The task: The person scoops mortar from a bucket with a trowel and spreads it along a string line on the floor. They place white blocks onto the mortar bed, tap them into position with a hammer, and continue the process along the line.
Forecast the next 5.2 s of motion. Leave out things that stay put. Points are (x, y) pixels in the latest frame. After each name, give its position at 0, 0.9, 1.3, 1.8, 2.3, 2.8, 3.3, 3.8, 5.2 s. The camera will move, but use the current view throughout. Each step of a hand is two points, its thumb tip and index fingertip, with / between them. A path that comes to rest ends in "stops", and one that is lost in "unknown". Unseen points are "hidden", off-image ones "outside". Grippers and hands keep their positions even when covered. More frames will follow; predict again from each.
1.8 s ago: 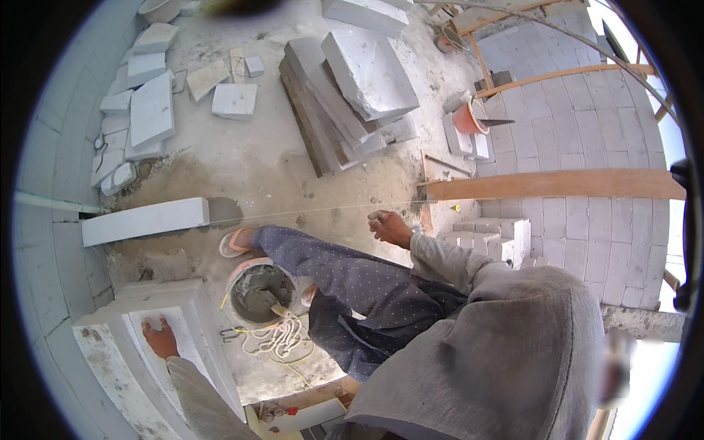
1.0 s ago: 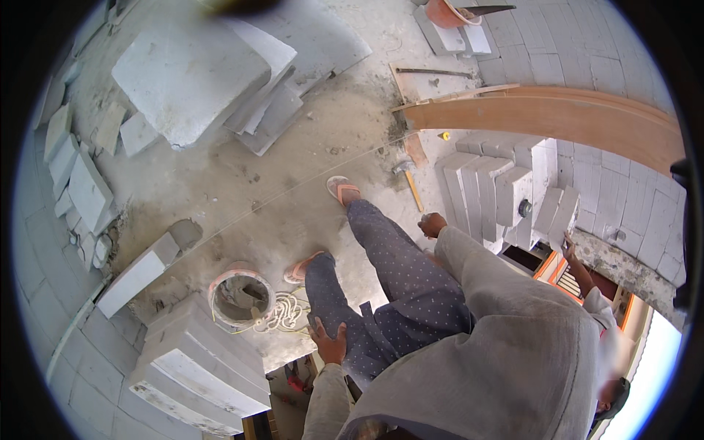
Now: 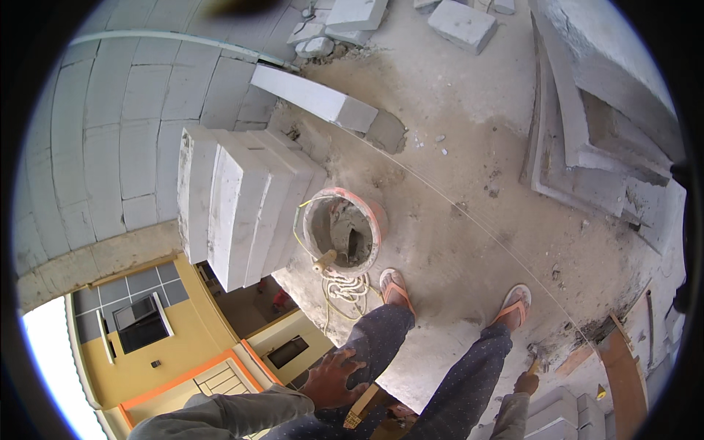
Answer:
claw hammer with wooden handle: (535, 363) (271, 98) (307, 66) (291, 62) (280, 67) (278, 73) (266, 67) (275, 91) (272, 90)
left hand: (365, 387)/(362, 364) (246, 146)/(250, 143) (272, 87)/(275, 103) (273, 77)/(264, 88) (271, 78)/(258, 86) (270, 79)/(254, 88) (270, 77)/(259, 93) (250, 98)/(265, 91) (250, 100)/(266, 89)
right hand: (525, 371)/(526, 376) (240, 106)/(251, 113) (283, 73)/(289, 76) (273, 64)/(278, 63) (261, 72)/(269, 67) (263, 76)/(269, 70) (249, 70)/(264, 70) (260, 84)/(262, 99) (258, 97)/(264, 98)

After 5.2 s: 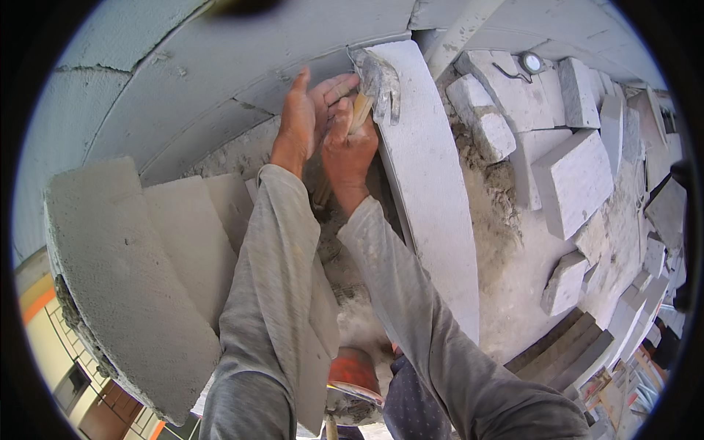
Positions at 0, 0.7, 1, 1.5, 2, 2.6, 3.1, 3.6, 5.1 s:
claw hammer with wooden handle: (365, 103) (357, 104) (357, 103) (365, 102) (367, 97) (370, 94) (453, 140) (429, 118) (356, 106)
left hand: (301, 72)/(349, 77) (303, 71)/(348, 79) (305, 73)/(350, 80) (309, 69)/(352, 77) (315, 69)/(357, 75) (325, 61)/(353, 72) (350, 57)/(351, 60) (350, 54)/(349, 65) (208, 419)/(183, 374)
right hand: (338, 112)/(341, 112) (334, 108)/(335, 108) (337, 108)/(339, 106) (351, 106)/(341, 122) (342, 102)/(342, 108) (354, 97)/(342, 121) (450, 166)/(465, 173) (435, 139)/(448, 151) (337, 112)/(340, 112)

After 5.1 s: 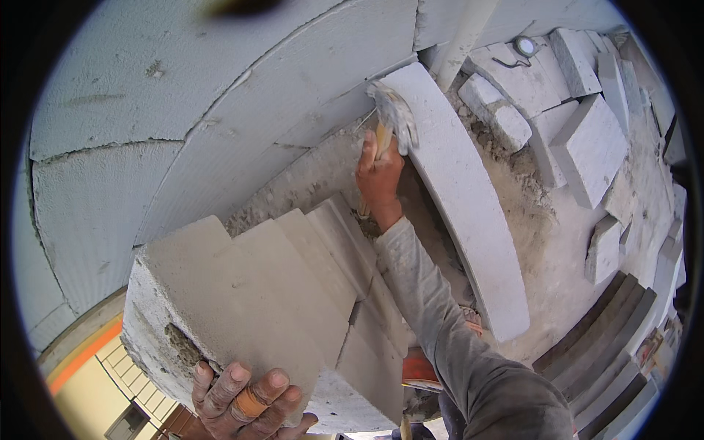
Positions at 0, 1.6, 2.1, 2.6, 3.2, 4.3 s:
claw hammer with wooden handle: (385, 130) (389, 117) (397, 144) (384, 129) (387, 145) (535, 277)
left hand: (303, 424)/(285, 386) (304, 432)/(288, 394) (303, 435)/(288, 397) (300, 434)/(289, 399) (301, 427)/(281, 391) (496, 289)/(467, 280)
right hand: (370, 139)/(372, 138) (377, 127)/(373, 142) (370, 137)/(366, 142) (364, 132)/(365, 130) (366, 151)/(367, 166) (509, 294)/(522, 290)

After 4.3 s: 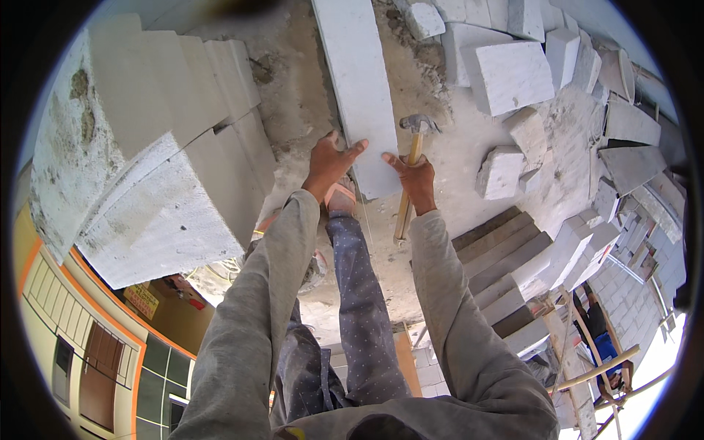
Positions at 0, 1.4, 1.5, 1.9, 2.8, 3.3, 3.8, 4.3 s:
claw hammer with wooden handle: (416, 152) outside (365, 2) (374, 10) (380, 14) (419, 199) (397, 194) (428, 231)
left hand: (368, 141)/(343, 134) (373, 116)/(340, 109) (373, 116)/(340, 109) (373, 111)/(348, 105) (365, 97)/(351, 102) stops
right hand: (385, 158)/(401, 163) (363, 23)/(380, 30) (358, 21)/(376, 29) (364, 30)/(383, 38) (373, 41)/(390, 50) (393, 210)/(405, 213) (388, 214)/(399, 215) (425, 246)/(413, 248)

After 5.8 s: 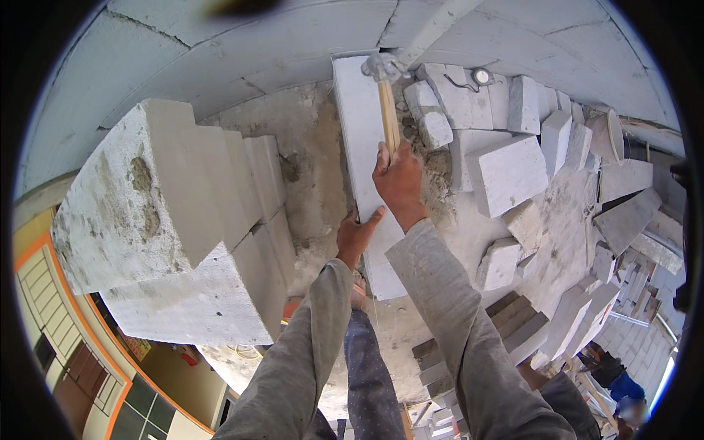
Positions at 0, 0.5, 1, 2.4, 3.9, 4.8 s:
claw hammer with wooden handle: (387, 110) (414, 144) (412, 153) (437, 281) (397, 320) (432, 317)
right hand: (382, 145)/(395, 146) (419, 148)/(413, 149) (415, 160)/(411, 158) (436, 301)/(421, 299) (405, 328)/(401, 330) (420, 333)/(418, 336)

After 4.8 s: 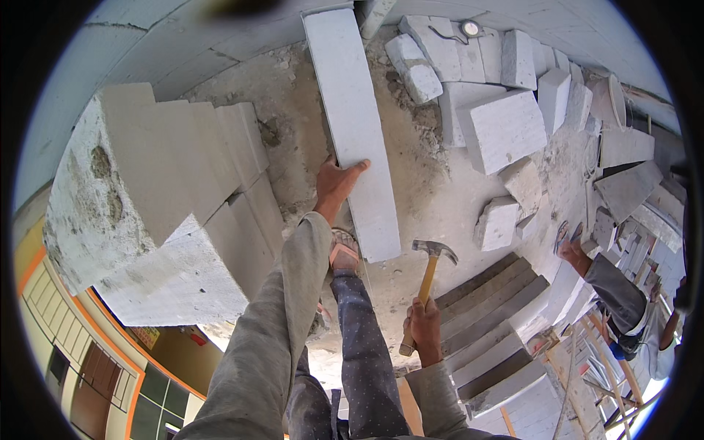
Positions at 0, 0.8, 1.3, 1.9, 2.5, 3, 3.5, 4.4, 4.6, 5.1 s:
claw hammer with wooden handle: (427, 280) (392, 67) (377, 68) (387, 253) (388, 267) (396, 270) (402, 79) (423, 284) (396, 311) (378, 293)
left hand: (366, 159)/(346, 154) (394, 144)/(384, 113) (392, 143)/(381, 114) (385, 138)/(384, 107) (387, 140)/(387, 105) (388, 140)/(387, 107) (388, 143)/(371, 108) (384, 141)/(368, 105) (381, 142)/(366, 104) (376, 146)/(362, 108)
right hand: (415, 297)/(413, 300) (388, 112)/(401, 103) (388, 118)/(403, 114) (384, 269)/(393, 265) (384, 283)/(393, 284) (391, 287)/(402, 286) (389, 110)/(402, 113) (422, 288)/(417, 288) (396, 305)/(397, 309) (380, 289)/(380, 299)

